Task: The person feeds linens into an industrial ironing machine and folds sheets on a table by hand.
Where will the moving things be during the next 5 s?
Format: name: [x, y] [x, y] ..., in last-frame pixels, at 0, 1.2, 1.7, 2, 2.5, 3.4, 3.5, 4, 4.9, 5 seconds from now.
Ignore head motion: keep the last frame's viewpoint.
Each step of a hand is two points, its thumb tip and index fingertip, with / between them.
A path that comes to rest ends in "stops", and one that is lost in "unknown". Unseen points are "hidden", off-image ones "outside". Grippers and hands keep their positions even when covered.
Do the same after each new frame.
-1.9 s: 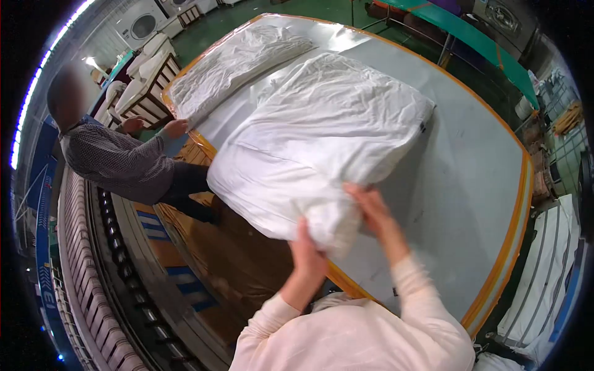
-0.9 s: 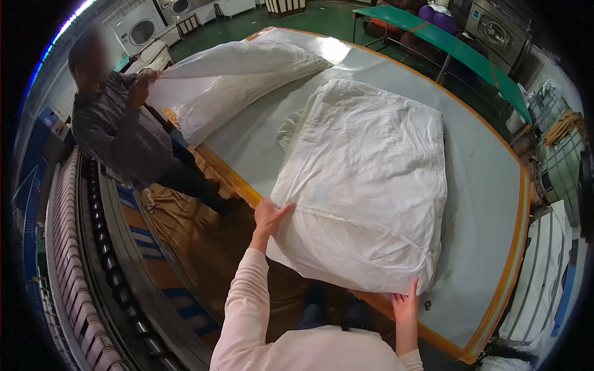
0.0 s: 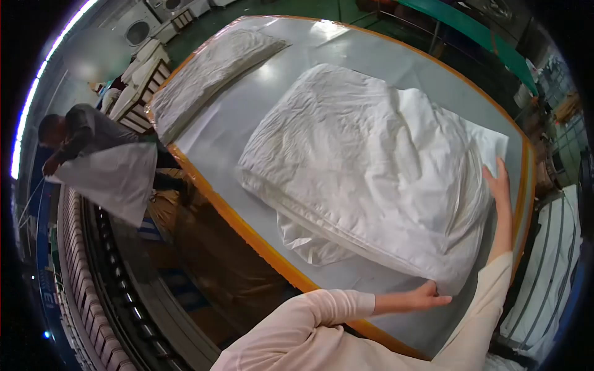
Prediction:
stack of white pillowcases: [376, 172] [356, 181] [356, 190] [362, 190] [360, 188] [370, 152] stops
white pillowcase: hidden hidden hidden hidden hidden [351, 225] [351, 229] [339, 305] [352, 270] [348, 264]
left hand: [440, 301]/[438, 294] [256, 236]/[249, 229] [315, 297]/[307, 289] [309, 284]/[289, 281] [302, 280]/[285, 276] [304, 314]/[300, 320] [306, 317]/[303, 318] [291, 349]/[321, 336] [269, 336]/[263, 330] [261, 307]/[253, 300]
right hand: [486, 170]/[497, 161] [466, 231]/[466, 239] [485, 165]/[483, 169] [469, 225]/[480, 215] [444, 288]/[460, 276] [359, 311]/[361, 309] [359, 312]/[362, 310] [346, 356]/[350, 357] [352, 170]/[348, 160] [345, 165]/[338, 154]

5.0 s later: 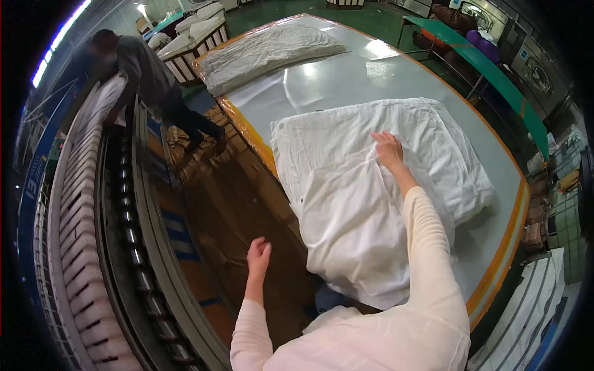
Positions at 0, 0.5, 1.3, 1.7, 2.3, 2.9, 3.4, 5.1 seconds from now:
white pillowcase: [357, 227] [369, 223] [288, 246] [235, 300] outside outside outside outside
left hand: [270, 246]/[264, 239] [315, 199]/[315, 179] outside outside unknown
right hand: [377, 147]/[374, 137] [377, 164]/[374, 155] [153, 370]/outside [109, 300]/[82, 287] unknown

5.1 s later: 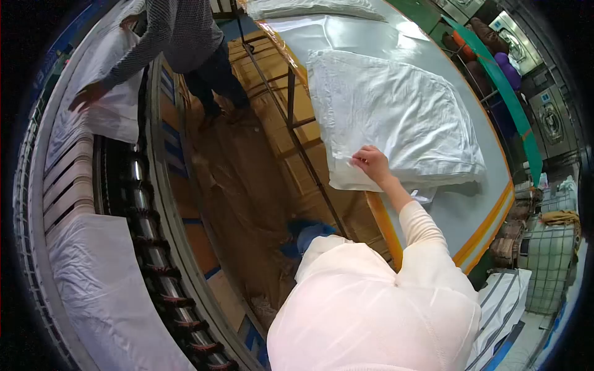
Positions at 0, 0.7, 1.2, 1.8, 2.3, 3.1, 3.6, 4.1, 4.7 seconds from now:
white pillowcase: [390, 121] [404, 102] [308, 194] [222, 370] outside outside [178, 366] [175, 346] [175, 346]
left hand: [171, 370]/outside [337, 139]/[341, 137] [240, 223]/[245, 218] outside outside outside unknown
right hand: [355, 160]/[356, 157] [353, 143]/[349, 135] [268, 180]/[268, 169] [169, 267]/[146, 240] outside/[146, 365] [102, 357]/[99, 353] unknown

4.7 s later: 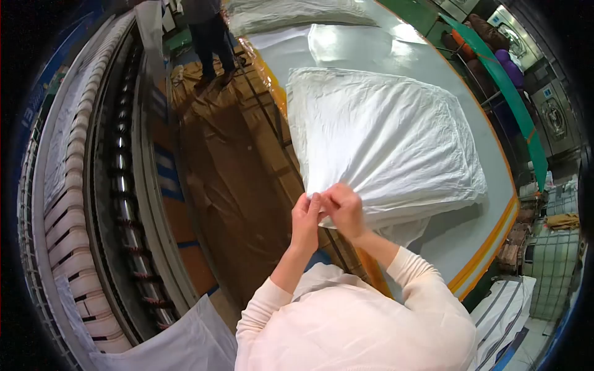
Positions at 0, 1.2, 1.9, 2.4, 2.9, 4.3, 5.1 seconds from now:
white pillowcase: [376, 148] [197, 297] [111, 253] [111, 257] [110, 261] [108, 253] [108, 253]
white pillowcase: hidden hidden hidden hidden hidden [409, 142] [295, 232]
left hand: [312, 196]/[319, 198] outside outside [92, 357]/[86, 357] [88, 314]/[73, 309] [346, 184]/[351, 188] [222, 290]/[223, 281]
right hand: [323, 196]/[325, 198] [136, 216]/[132, 216] [40, 154]/[46, 153] [44, 208]/[42, 203] [63, 221]/[58, 212] [360, 189]/[362, 190] [286, 171]/[292, 157]

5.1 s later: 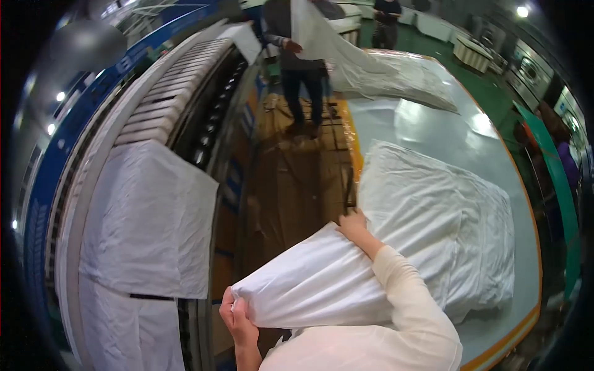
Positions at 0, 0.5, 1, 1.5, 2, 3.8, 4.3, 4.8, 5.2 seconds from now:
white pillowcase: [320, 283] [233, 285] [173, 326] [184, 355] outside [175, 344] [146, 358] stops
white pillowcase: hidden hidden hidden hidden hidden [423, 264] [432, 270] [338, 323] [237, 367]
left hand: [240, 298]/[245, 293] [147, 328]/[152, 327] outside/[133, 370] outside outside [165, 365]/[161, 360] [350, 315]/[354, 295] [248, 332]/[263, 331] outside/[178, 369]
right hand: [335, 230]/[344, 221] [278, 203]/[279, 204] [141, 244]/[133, 206] [145, 282]/[153, 280] [176, 311]/[183, 311] [366, 286]/[370, 280] [383, 290]/[385, 289] [294, 334]/[292, 327] [219, 356]/[230, 348]

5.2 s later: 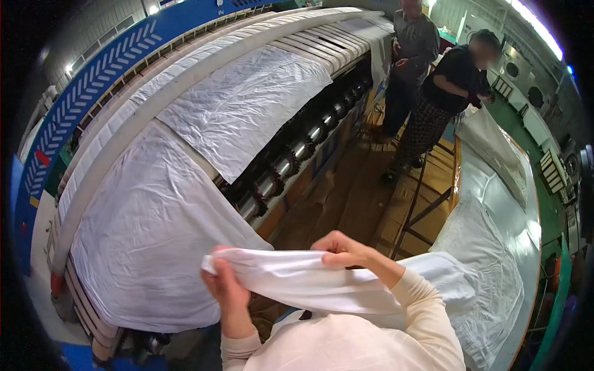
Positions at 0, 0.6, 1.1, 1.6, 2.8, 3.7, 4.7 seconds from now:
white pillowcase: [343, 283] [238, 254] [295, 192] [318, 127] [287, 135] [312, 182] [370, 202]
left hand: [214, 261]/[235, 259] [147, 268]/[162, 273] [201, 229]/[200, 239] [222, 178]/[221, 192] [286, 227]/[280, 219] [255, 230]/[252, 229] [445, 297]/[443, 292]
right hand: [320, 262]/[323, 262] [337, 211]/[341, 196] [374, 140]/[375, 136] [369, 78]/[369, 76] [310, 144]/[305, 130] [276, 207]/[275, 186] [458, 301]/[460, 302]

